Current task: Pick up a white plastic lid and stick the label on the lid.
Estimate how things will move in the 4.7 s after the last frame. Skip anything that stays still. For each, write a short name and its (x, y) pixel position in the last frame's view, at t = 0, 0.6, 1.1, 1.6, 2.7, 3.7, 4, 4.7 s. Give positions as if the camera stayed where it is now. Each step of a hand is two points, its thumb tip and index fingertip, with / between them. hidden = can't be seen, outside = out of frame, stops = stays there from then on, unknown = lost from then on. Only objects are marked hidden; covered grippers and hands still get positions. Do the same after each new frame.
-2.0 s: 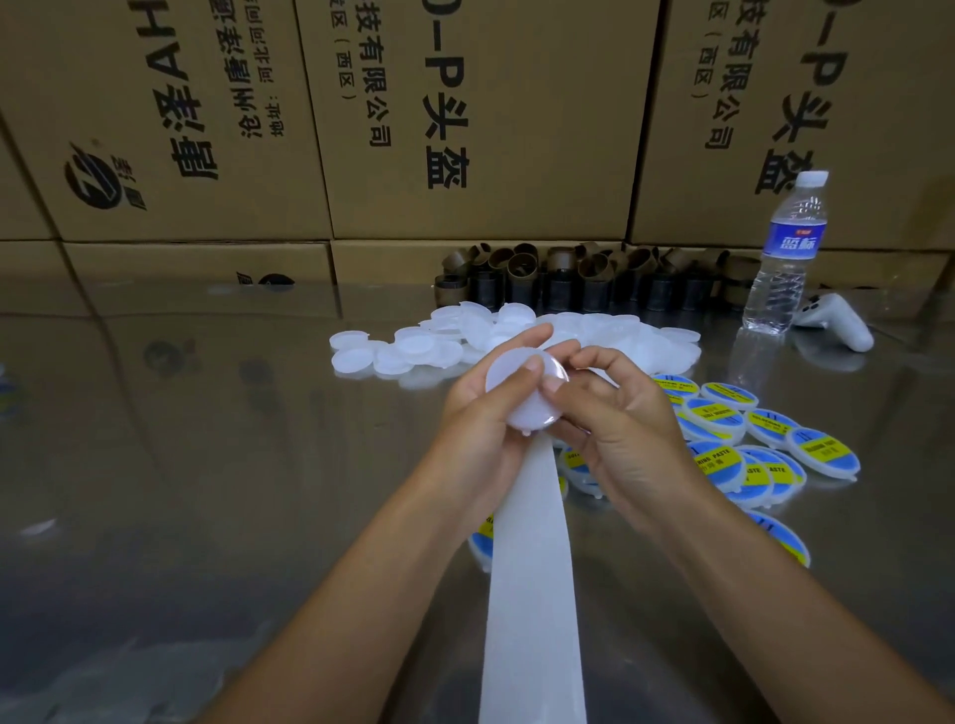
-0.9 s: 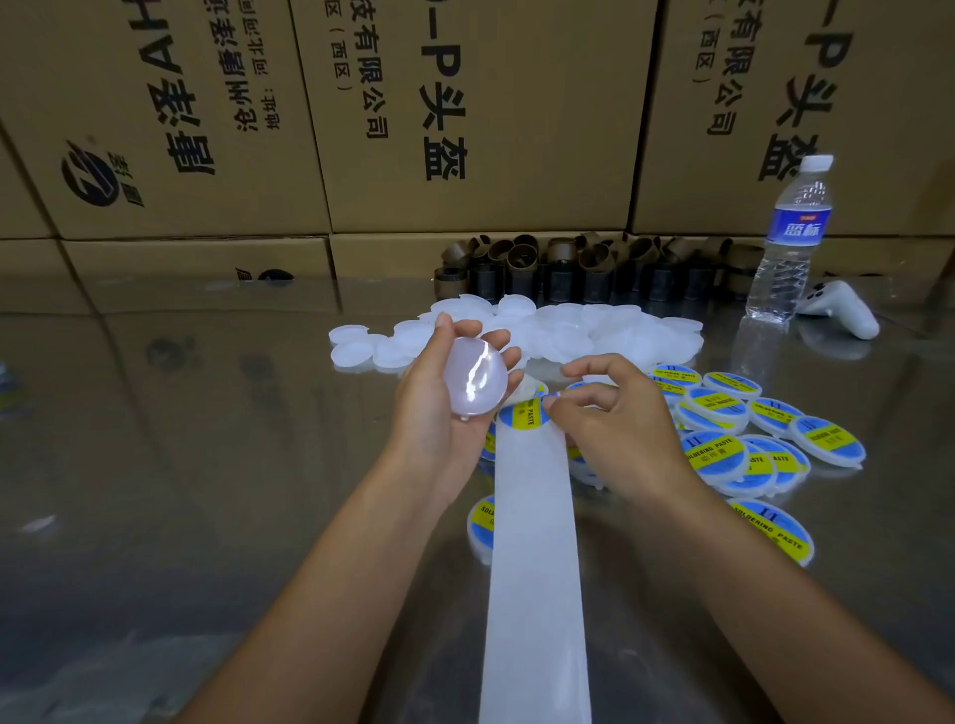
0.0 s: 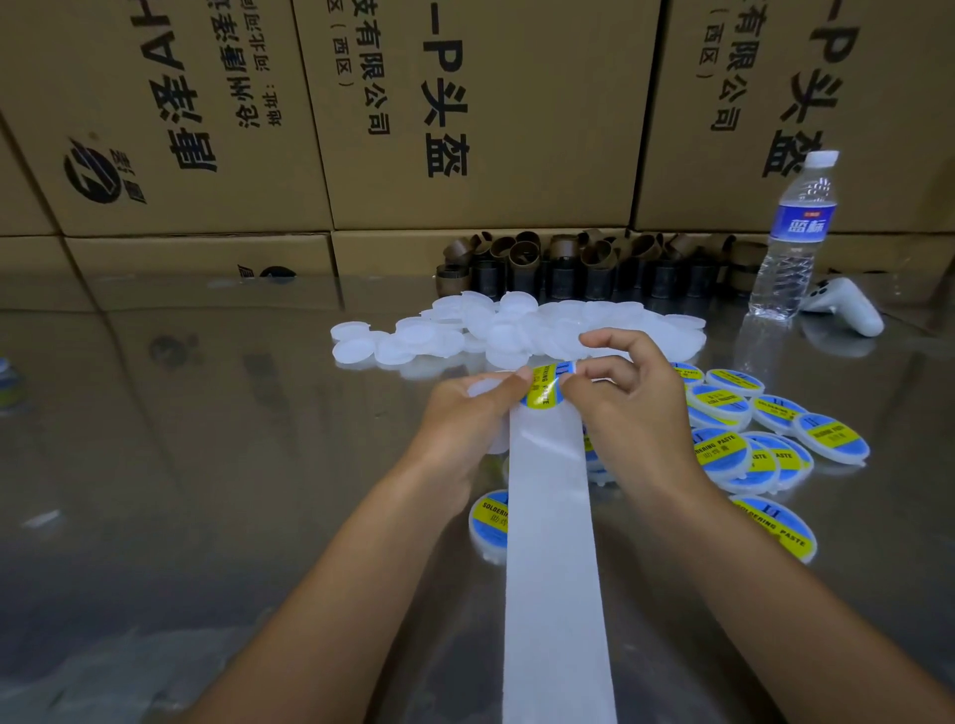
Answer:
white plastic lid: (489, 400) (492, 402) (496, 427) (491, 414) (484, 389) (526, 402) stops
label roll with white backing strip: (554, 530) (545, 539) (547, 539) (544, 540) (554, 572) stops
round blue and yellow label: (546, 385) (548, 400) (548, 406) (536, 401) (575, 331) (530, 401) stops
left hand: (526, 371)/(540, 386) (539, 389)/(552, 382) (519, 375)/(544, 387) (514, 376)/(540, 381) (472, 349)/(508, 348) (512, 343)/(573, 362) stops
right hand: (564, 375)/(576, 340) (553, 378)/(551, 357) (555, 385)/(546, 377) (548, 376)/(561, 402) (582, 358)/(580, 300) (531, 381)/(494, 373) stops

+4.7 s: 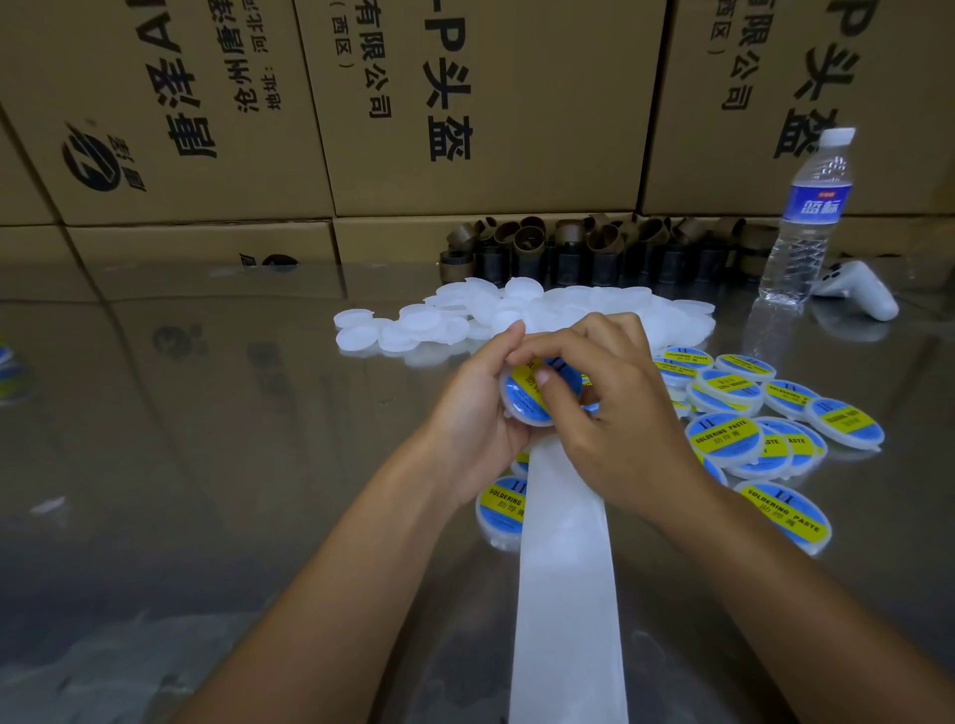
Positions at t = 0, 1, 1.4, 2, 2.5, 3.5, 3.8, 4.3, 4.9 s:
white plastic lid: (537, 388) (554, 389) (559, 387) (546, 387) (544, 365) (544, 338) (562, 323) (553, 324) (630, 373)
round blue and yellow label: (540, 388) (556, 387) (561, 386) (548, 387) (545, 365) (546, 338) (562, 323) (553, 324) (630, 371)
left hand: (522, 327)/(585, 351) (532, 313)/(591, 349) (541, 319)/(589, 348) (558, 334)/(595, 344) (551, 316)/(582, 310) (536, 312)/(556, 327) (556, 338)/(563, 328) (547, 338)/(551, 327) (501, 341)/(505, 324)
right hand: (541, 364)/(506, 354) (545, 356)/(522, 328) (543, 357)/(590, 248) (571, 353)/(568, 280) (562, 323)/(554, 337) (541, 336)/(551, 325) (587, 313)/(572, 315) (551, 340)/(555, 312) (645, 375)/(652, 342)

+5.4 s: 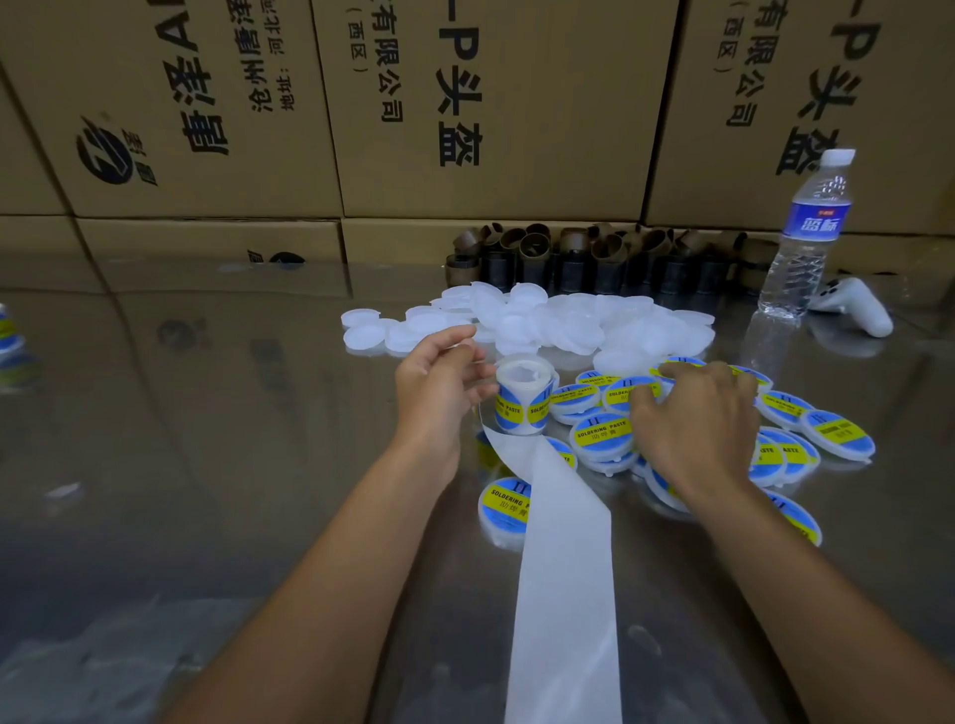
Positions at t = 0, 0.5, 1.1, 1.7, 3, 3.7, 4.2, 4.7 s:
white plastic lid: hidden hidden hidden hidden (523, 384) (459, 351) (436, 356) (485, 392)
label roll with white backing strip: (566, 545) (566, 545) (566, 545) (566, 545) (566, 545) (545, 553) (545, 538) (559, 515)
round blue and yellow label: hidden hidden hidden hidden hidden hidden (499, 415) (517, 356)
left hand: (468, 347)/(476, 332) (427, 344)/(431, 327) (412, 339)/(418, 326) (446, 334)/(442, 349) (530, 331)/(547, 338) (462, 306)/(478, 306) (438, 318)/(449, 310) (504, 330)/(526, 350)
right hand: (651, 386)/(669, 369) (607, 389)/(602, 352) (602, 384)/(593, 358) (600, 397)/(592, 367) (544, 368)/(549, 353) (483, 446)/(467, 449) (505, 411)/(491, 375) (559, 358)/(528, 318)

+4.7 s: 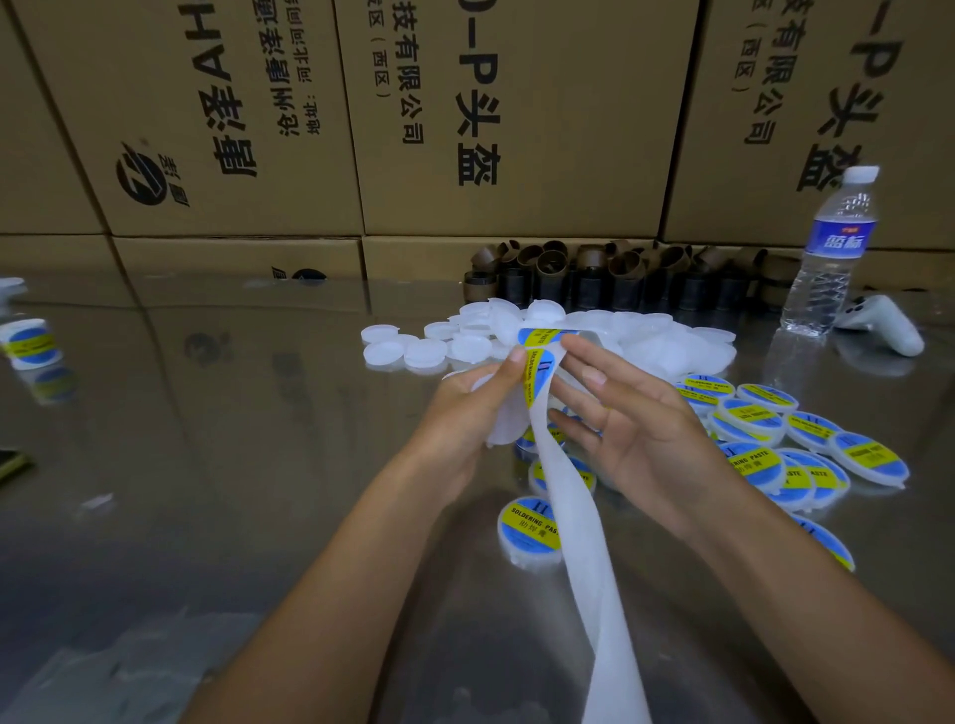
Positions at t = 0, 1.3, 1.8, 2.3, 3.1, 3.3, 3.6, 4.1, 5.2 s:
white plastic lid: (504, 411) (506, 385) (487, 398) (505, 397) (520, 438) (518, 438) (519, 436) (518, 433) (489, 402)
label roll with white backing strip: (582, 537) (547, 512) (549, 533) (566, 526) (566, 535) (562, 539) stops
round blue and yellow label: (537, 375) (565, 390) (532, 377) (559, 402) (565, 414) (563, 416) (565, 413) (565, 408) (601, 356)
left hand: (524, 349)/(545, 369) (555, 359)/(556, 373) (522, 354)/(529, 363) (549, 372)/(557, 384) (545, 369)/(571, 392) (544, 370)/(569, 387) (547, 371)/(567, 393) (546, 370)/(568, 391) (529, 381)/(527, 390)
right hand: (580, 378)/(549, 338) (503, 646)/(464, 551) unknown

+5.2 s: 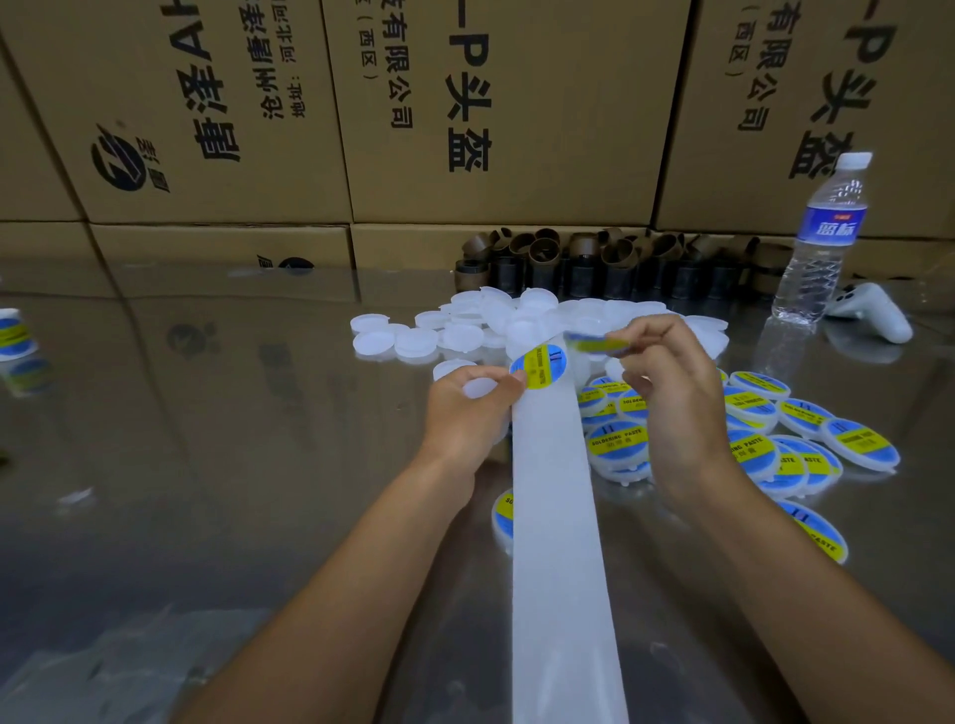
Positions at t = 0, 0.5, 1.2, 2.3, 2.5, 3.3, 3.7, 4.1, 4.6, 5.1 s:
white plastic lid: (482, 391) (486, 378) (534, 396) (549, 404) (550, 405) (553, 402) (567, 408) (554, 404) (551, 378) (564, 357)
label roll with white backing strip: (557, 530) (556, 565) stops
round blue and yellow label: (597, 343) (599, 324) (552, 383) (552, 404) (553, 406) (555, 401) (567, 406) (555, 404) (552, 378) (564, 357)
left hand: (523, 370)/(521, 378) (473, 343)/(496, 342) (521, 349)/(567, 360) (533, 350)/(584, 362) (534, 350)/(587, 364) (514, 332)/(592, 361) (548, 334)/(597, 366) (562, 347)/(602, 367) (548, 337)/(582, 343) (551, 345)/(575, 355)
right hand: (621, 363)/(617, 347) (605, 354)/(617, 307) (573, 373)/(544, 351) (552, 395)/(519, 386) (554, 396)/(523, 387) (554, 389)/(522, 354) (556, 379)/(549, 308) (579, 359)/(582, 308) (571, 347)/(569, 361) (566, 349)/(567, 352)

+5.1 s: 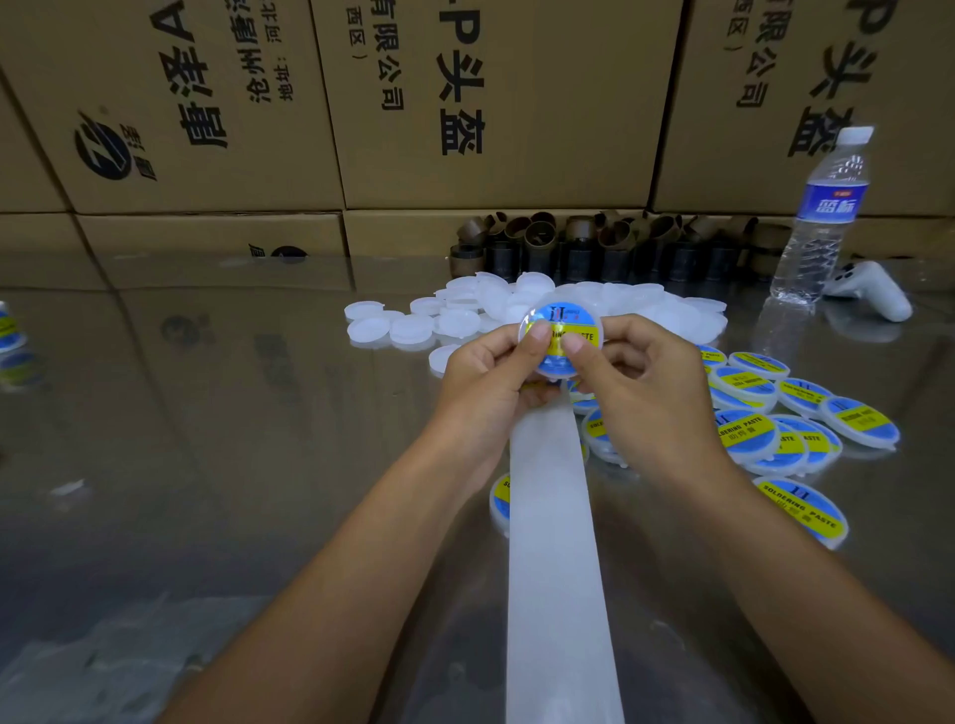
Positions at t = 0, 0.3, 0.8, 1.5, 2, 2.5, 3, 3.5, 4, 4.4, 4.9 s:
white plastic lid: (561, 337) (566, 337) (564, 328) (657, 360) (644, 376) hidden hidden hidden hidden hidden hidden
white plastic lid: (445, 360) (445, 360) (445, 360) (445, 360) (445, 360) (465, 352) (478, 329) (536, 357) (540, 360) (504, 341) (490, 378)
label roll with white backing strip: (554, 540) (554, 540) (554, 540) (554, 540) (554, 540) (554, 540) (554, 540) (554, 540) (554, 540) (554, 540) (565, 515)
round blue and yellow label: (561, 337) (566, 337) (564, 328) (657, 360) (644, 375) hidden hidden hidden hidden hidden hidden
left hand: (547, 325)/(572, 335) (569, 342)/(577, 338) (559, 344)/(567, 335) (495, 336)/(500, 319) (462, 351)/(466, 338) (463, 366)/(455, 347) (470, 326)/(471, 346) (496, 312)/(505, 339) (540, 309)/(549, 333) (496, 311)/(517, 309) (489, 340)/(504, 339)
right hand: (563, 329)/(564, 333) (590, 311)/(574, 332) (578, 327)/(582, 305) (675, 357)/(683, 329) (685, 356)/(677, 345) (623, 358)/(610, 326) (620, 357)/(610, 328) (590, 328)/(572, 328) (558, 349)/(542, 355) (559, 346)/(572, 346) (587, 368)/(600, 341)

